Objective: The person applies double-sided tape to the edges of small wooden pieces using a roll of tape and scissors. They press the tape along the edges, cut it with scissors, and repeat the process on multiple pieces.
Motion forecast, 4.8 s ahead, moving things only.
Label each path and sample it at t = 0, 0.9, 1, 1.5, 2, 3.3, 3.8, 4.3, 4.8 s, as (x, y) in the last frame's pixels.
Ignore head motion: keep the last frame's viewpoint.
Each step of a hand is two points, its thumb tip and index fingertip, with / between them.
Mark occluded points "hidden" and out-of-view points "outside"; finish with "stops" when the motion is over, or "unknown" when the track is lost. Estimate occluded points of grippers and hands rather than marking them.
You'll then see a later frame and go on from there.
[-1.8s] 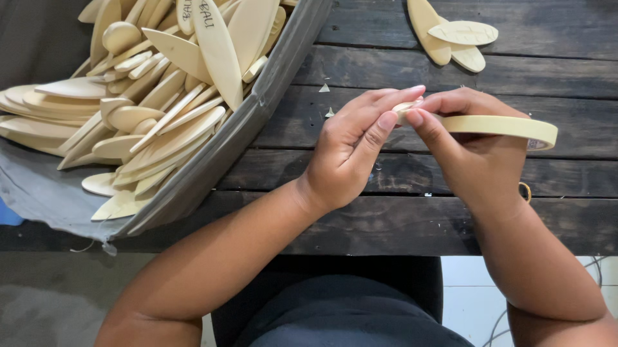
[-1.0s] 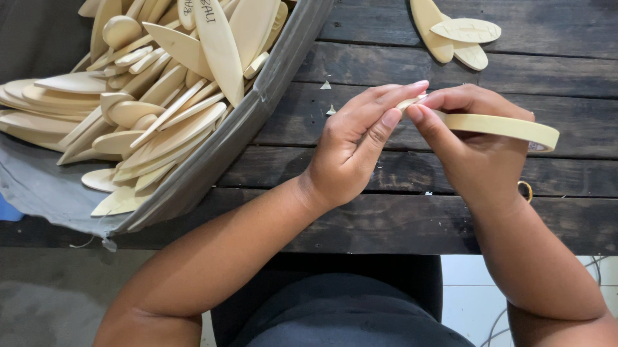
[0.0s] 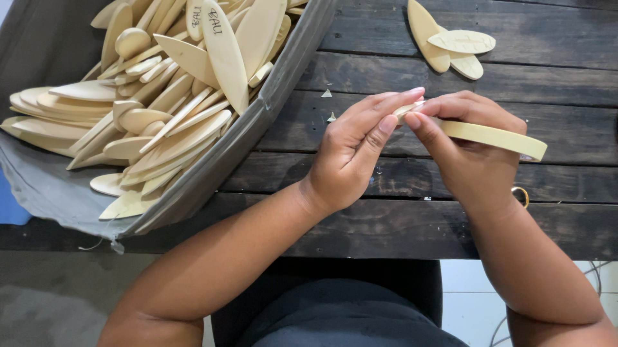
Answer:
roll of pale yellow double-sided tape: (491, 138) (493, 150) (493, 150) (491, 151) (487, 155) (484, 155) (477, 158) (476, 159) (480, 162)
left hand: (392, 119)/(418, 96) (395, 124)/(420, 98) (395, 124)/(422, 97) (394, 123)/(420, 96) (398, 127)/(419, 98) (386, 119)/(402, 100) (392, 123)/(410, 101) stops

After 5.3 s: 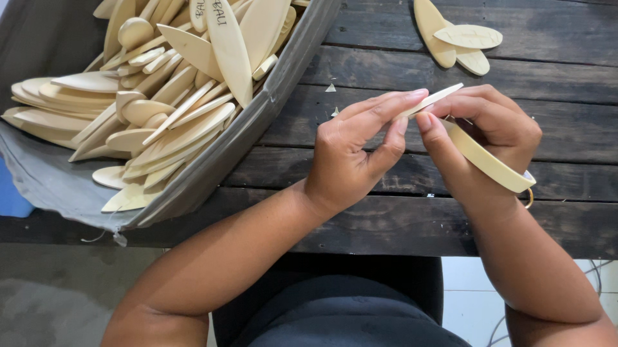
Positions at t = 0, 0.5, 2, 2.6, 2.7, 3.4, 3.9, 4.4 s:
small surfboard-shaped wooden piece: (425, 103) (425, 102) (431, 96) (439, 98) (440, 98) (439, 96) (415, 102) (411, 103)
roll of pale yellow double-sided tape: (489, 157) (486, 156) (499, 148) (499, 152) (498, 152) (499, 147) (489, 147) (487, 147)
left hand: (402, 120)/(422, 99) (403, 120)/(421, 98) (406, 115)/(421, 95) (411, 120)/(426, 101) (411, 120)/(426, 101) (408, 119)/(424, 101) (405, 117)/(410, 86) (405, 115)/(412, 99)
right hand: (421, 110)/(429, 112) (422, 109)/(428, 113) (429, 102)/(441, 103) (434, 104)/(443, 106) (435, 104)/(442, 106) (433, 102)/(474, 74) (416, 102)/(437, 88) (412, 110)/(434, 86)

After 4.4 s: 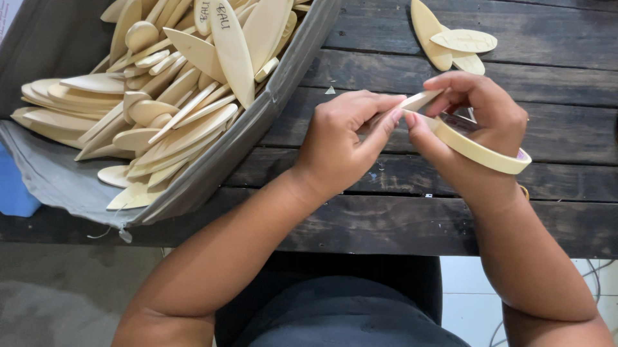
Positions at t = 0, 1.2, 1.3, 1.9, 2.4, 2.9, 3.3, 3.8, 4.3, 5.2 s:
small surfboard-shaped wooden piece: (408, 105) (440, 91) (440, 91) (438, 89) (430, 97) (400, 112) (408, 112) (405, 100) (415, 103) (421, 102)
roll of pale yellow double-sided tape: (482, 147) (499, 148) (499, 147) (497, 146) (497, 139) (483, 143) (479, 147) (488, 143) stops
left hand: (402, 116)/(408, 101) (405, 119)/(412, 99) (405, 119)/(412, 99) (406, 122)/(412, 100) (403, 120)/(412, 101) (397, 121)/(387, 124) (395, 119)/(407, 110) (389, 116)/(396, 101) (396, 123)/(405, 102) (397, 123)/(407, 105)
right hand: (409, 112)/(430, 89) (430, 102)/(442, 101) (429, 100)/(443, 101) (428, 100)/(441, 102) (427, 100)/(464, 79) (404, 112)/(424, 93) (408, 115)/(424, 96) (408, 114)/(419, 104) (420, 105)/(433, 105) (423, 104)/(437, 104)

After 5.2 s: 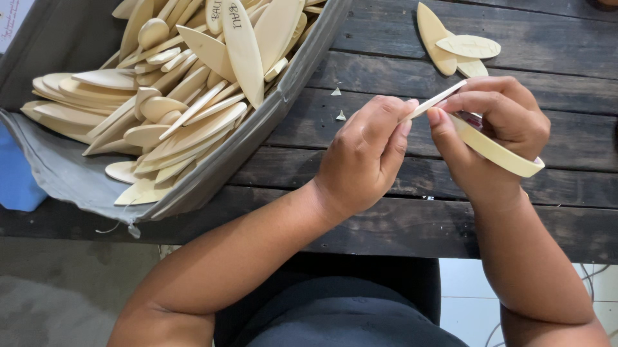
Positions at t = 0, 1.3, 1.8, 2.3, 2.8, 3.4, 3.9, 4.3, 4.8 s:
small surfboard-shaped wooden piece: (428, 105) (408, 111) (413, 108) (417, 112) (417, 111) (410, 116) (412, 120) (408, 135) (394, 129)
roll of pale yellow double-sided tape: (496, 147) (492, 142) (494, 145) (499, 145) (499, 144) (496, 143) (504, 133) (508, 125) (490, 139)
left hand: (405, 125)/(415, 108) (401, 119)/(401, 121) (401, 122)/(407, 108) (403, 126)/(412, 111) (404, 125)/(413, 111) (410, 123)/(399, 126) (407, 126)/(420, 124) (402, 156)/(438, 120) (413, 124)/(413, 132)
right hand: (430, 107)/(443, 108) (421, 115)/(448, 100) (423, 115)/(437, 113) (429, 107)/(444, 110) (429, 107)/(446, 110) (424, 114)/(445, 105) (431, 104)/(442, 99) (435, 105)/(446, 98) (416, 116)/(428, 114)

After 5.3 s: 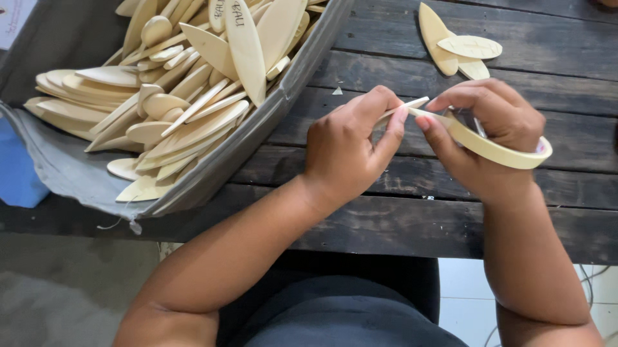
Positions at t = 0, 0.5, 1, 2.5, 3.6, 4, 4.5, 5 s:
small surfboard-shaped wooden piece: (396, 111) (403, 115) (403, 117) (394, 121) stops
roll of pale yellow double-sided tape: (499, 144) (494, 142) (492, 142) (487, 140) (496, 139) (487, 140) (489, 133) (489, 133)
left hand: (399, 114)/(393, 119) (405, 118)/(404, 118) (407, 122)/(406, 119) (405, 115)/(409, 114) (401, 119)/(395, 125) stops
right hand: (416, 114)/(434, 108) (427, 110)/(437, 116) (429, 108)/(440, 116) (417, 108)/(437, 99) (416, 115)/(428, 117) (416, 115)/(426, 119) (424, 109)/(435, 115) (424, 107)/(435, 114)

